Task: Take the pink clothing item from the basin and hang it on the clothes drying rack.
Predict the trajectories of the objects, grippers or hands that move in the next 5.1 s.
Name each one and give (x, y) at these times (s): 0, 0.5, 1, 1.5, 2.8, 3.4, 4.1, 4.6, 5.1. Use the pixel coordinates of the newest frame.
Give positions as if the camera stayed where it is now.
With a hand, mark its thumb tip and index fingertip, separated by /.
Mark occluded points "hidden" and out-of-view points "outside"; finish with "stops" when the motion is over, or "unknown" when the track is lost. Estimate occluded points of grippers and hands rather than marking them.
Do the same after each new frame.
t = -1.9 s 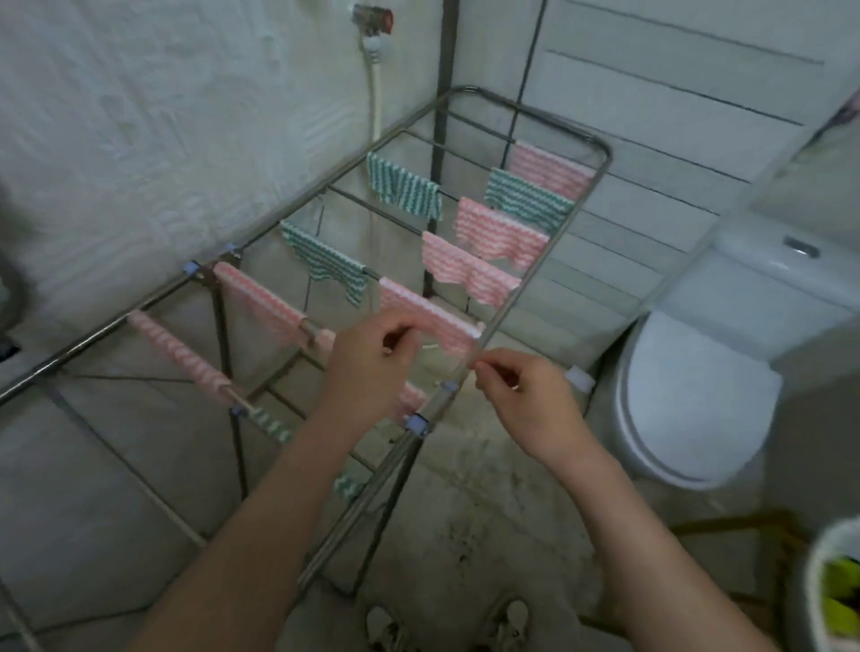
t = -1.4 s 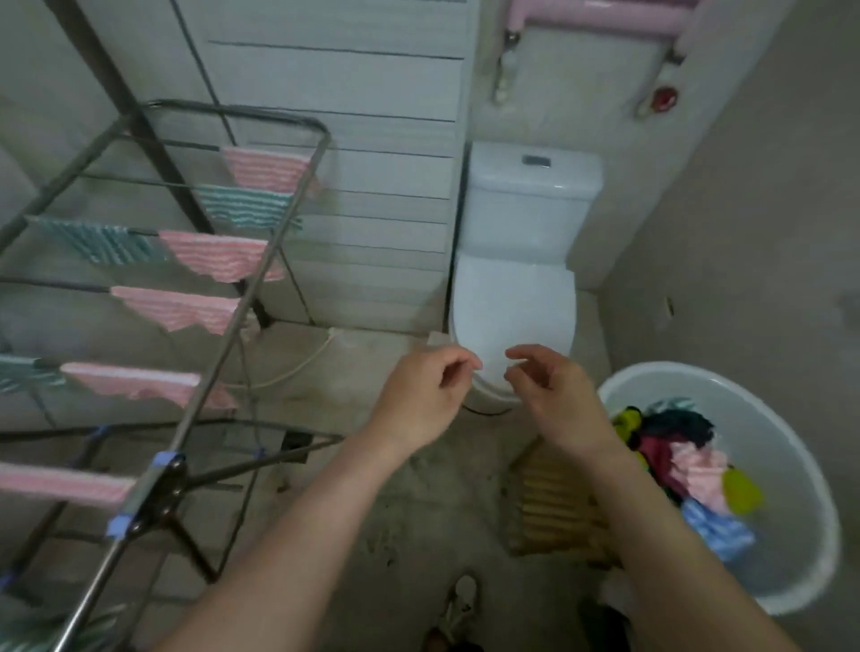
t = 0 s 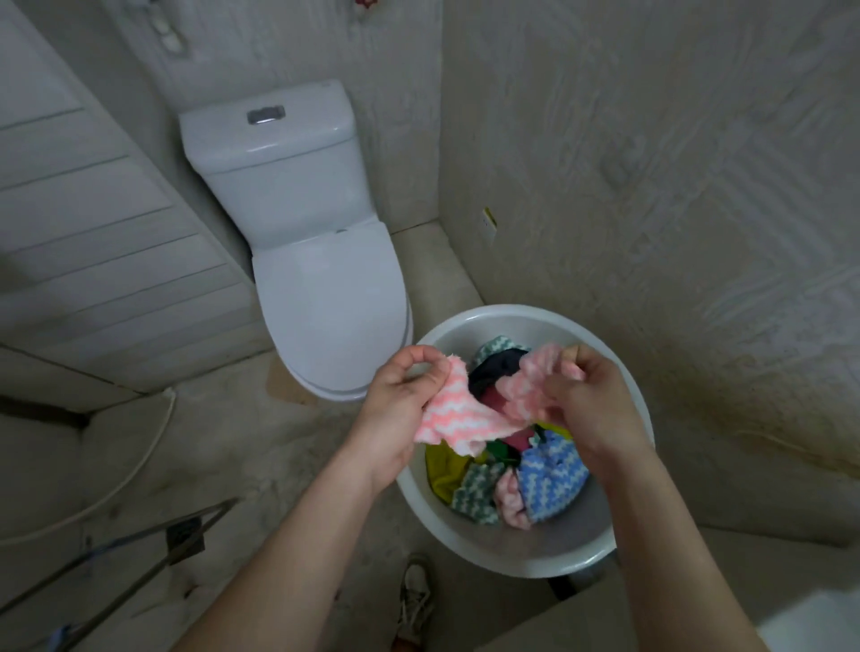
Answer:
pink and white striped cloth: (460, 411) (78, 394) outside hidden outside outside outside stops
pink and white striped cloth: (535, 382) (230, 386) outside outside outside outside outside outside outside
left hand: (446, 364)/(448, 361) (179, 278)/(162, 276) outside outside outside outside outside outside outside
right hand: (535, 384)/(550, 380) (222, 367)/(223, 348) outside outside outside outside outside outside outside

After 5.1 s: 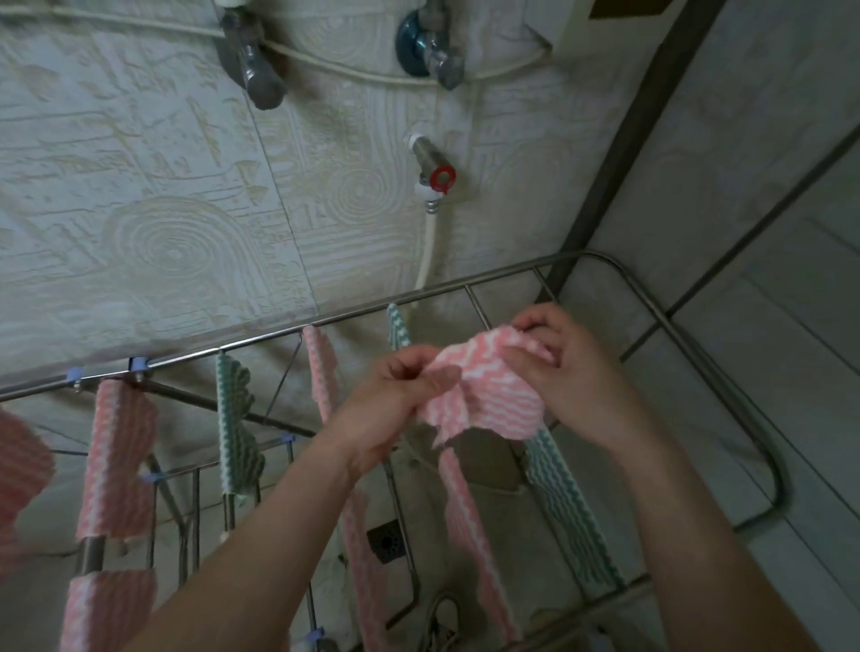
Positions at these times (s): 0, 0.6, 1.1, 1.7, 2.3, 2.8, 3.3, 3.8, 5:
pink and white striped cloth: (486, 386) (482, 353) (476, 364) (503, 382) (488, 380) (476, 338) (481, 341) (487, 345) (487, 345)
left hand: (460, 376)/(464, 372) (489, 284)/(493, 306) (468, 289)/(474, 298) (493, 310)/(485, 289) (524, 342)/(487, 295) (511, 370)/(497, 316) (477, 436)/(473, 417) (468, 488)/(474, 455) unknown
right hand: (495, 350)/(505, 332) (536, 354)/(528, 358) (558, 326)/(542, 344) (549, 356)/(543, 364) (523, 347)/(512, 356) (511, 361)/(509, 361) (507, 370)/(506, 357) (469, 464)/(459, 457) unknown

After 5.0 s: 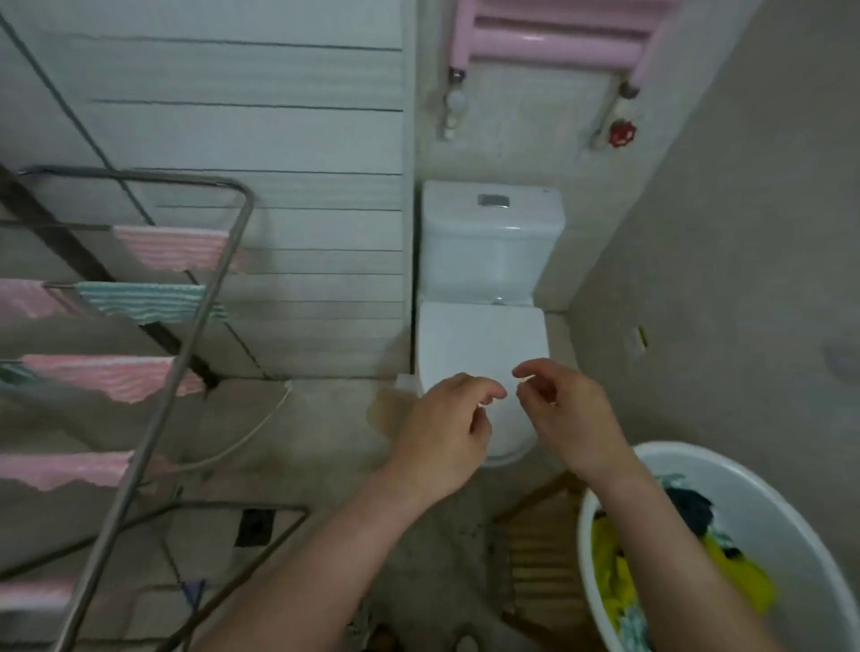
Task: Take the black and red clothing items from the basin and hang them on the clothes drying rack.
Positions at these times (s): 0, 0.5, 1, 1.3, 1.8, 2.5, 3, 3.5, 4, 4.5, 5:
red cloth with black trim: hidden (668, 554) (708, 558) (742, 551) (782, 573) (815, 631) outside outside (824, 636) outside outside
black and yellow cloth: (611, 571) (611, 571) (611, 571) (611, 571) (636, 548) (730, 551) (729, 563) (740, 594) (761, 493) (524, 576) outside
left hand: (483, 404)/(509, 389) (652, 585)/(652, 573) (704, 548)/(724, 542) (754, 500)/(790, 500) (617, 603)/(625, 615) (810, 522)/(810, 519) (723, 555)/(734, 564) outside/(841, 564) outside (343, 513)/(363, 557) outside
right hand: (522, 387)/(511, 375) (691, 553)/(687, 516) (693, 572)/(710, 559) (746, 571)/(738, 552) (787, 565)/(773, 572) (774, 549)/(789, 569) (813, 534)/(855, 614) (831, 576)/(831, 564) (833, 562)/(837, 568) (690, 584)/(742, 643) outside

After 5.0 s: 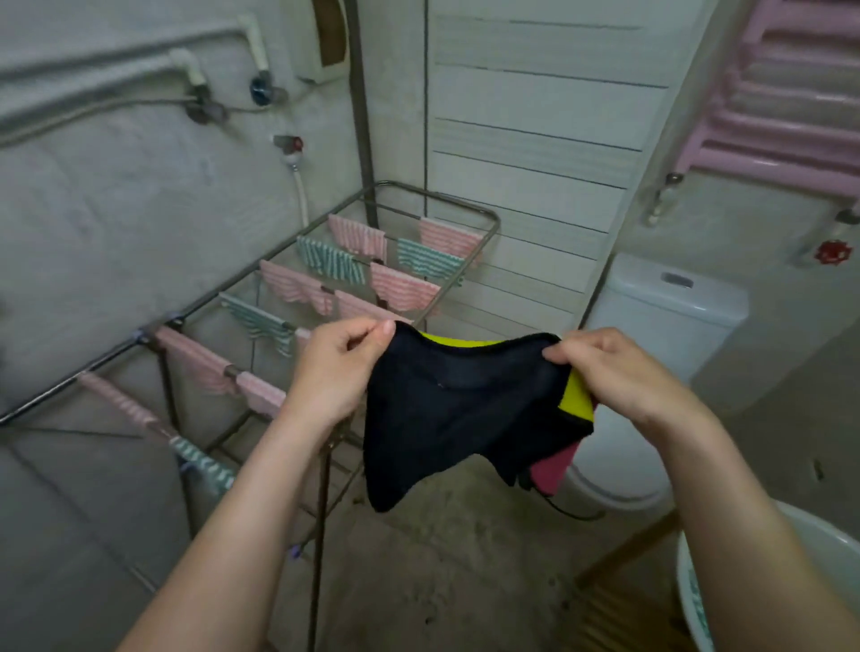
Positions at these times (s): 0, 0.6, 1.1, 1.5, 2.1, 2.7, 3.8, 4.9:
red cloth with black trim: (552, 467) (310, 417) (189, 530) outside (219, 582) (220, 591) (230, 584) (229, 605)
black and yellow cloth: (464, 403) (188, 375) (25, 490) outside (69, 546) (88, 544) (70, 546) (55, 552)
left hand: (395, 317)/(392, 352) (35, 324)/outside outside outside (135, 561)/(103, 559) (61, 490)/(39, 520) (24, 480)/(2, 486) (144, 587)/(153, 587)
right hand: (539, 349)/(547, 370) (219, 305)/(204, 307) (85, 477)/(110, 483) outside/(13, 635) (131, 564)/(156, 573) (135, 580)/(173, 566) (165, 571)/(178, 579) (144, 584)/(157, 594)

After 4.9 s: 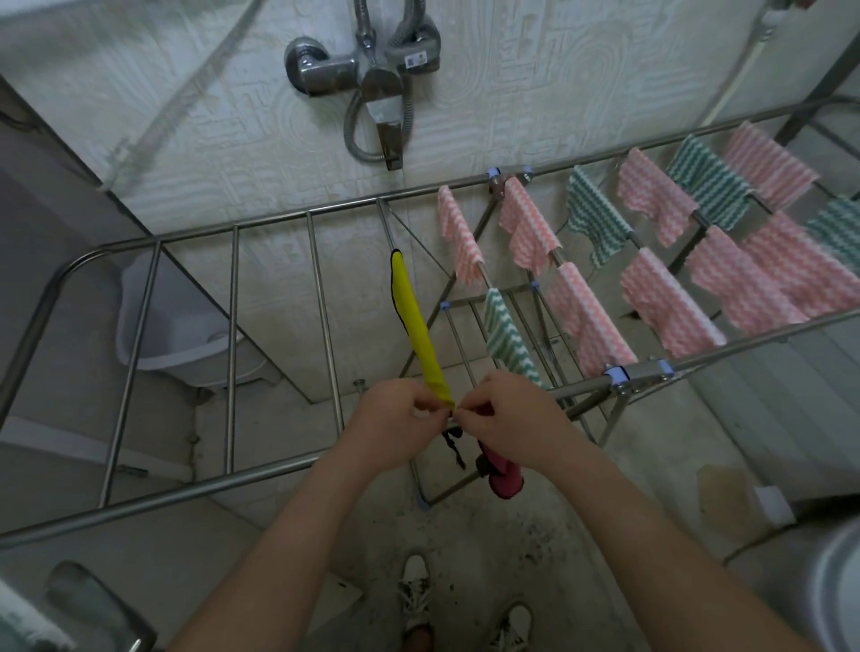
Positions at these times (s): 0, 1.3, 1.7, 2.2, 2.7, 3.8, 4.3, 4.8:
red cloth with black trim: (501, 473) (503, 409) (326, 294) (302, 363) (296, 282) (316, 370) (330, 372) (336, 363)
black and yellow cloth: (419, 333) (356, 335) stops
left hand: (446, 401)/(447, 405) (471, 403)/(475, 363) (236, 257)/(242, 252) (218, 277)/(229, 281) (313, 298)/(309, 271) (349, 396)/(334, 369) (370, 424)/(334, 346) (323, 325)/(329, 325)
right hand: (452, 402)/(453, 415) (513, 317)/(508, 319) (420, 196)/(430, 177) (375, 245)/(381, 242) (327, 204)/(326, 196) (330, 368)/(337, 352) (324, 315)/(328, 306) (323, 300)/(329, 323)

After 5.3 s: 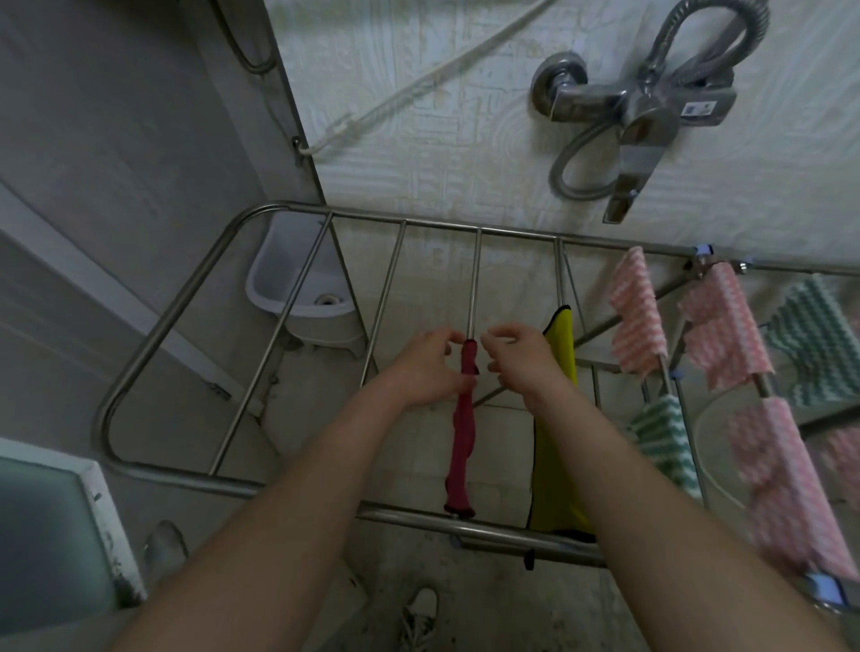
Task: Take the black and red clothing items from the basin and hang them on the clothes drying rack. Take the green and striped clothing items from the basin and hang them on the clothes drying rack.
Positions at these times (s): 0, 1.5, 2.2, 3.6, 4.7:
left hand: (475, 378)/(463, 336) (633, 428)/(660, 407) outside unknown
right hand: (482, 332)/(483, 333) (687, 524)/(697, 466) outside unknown

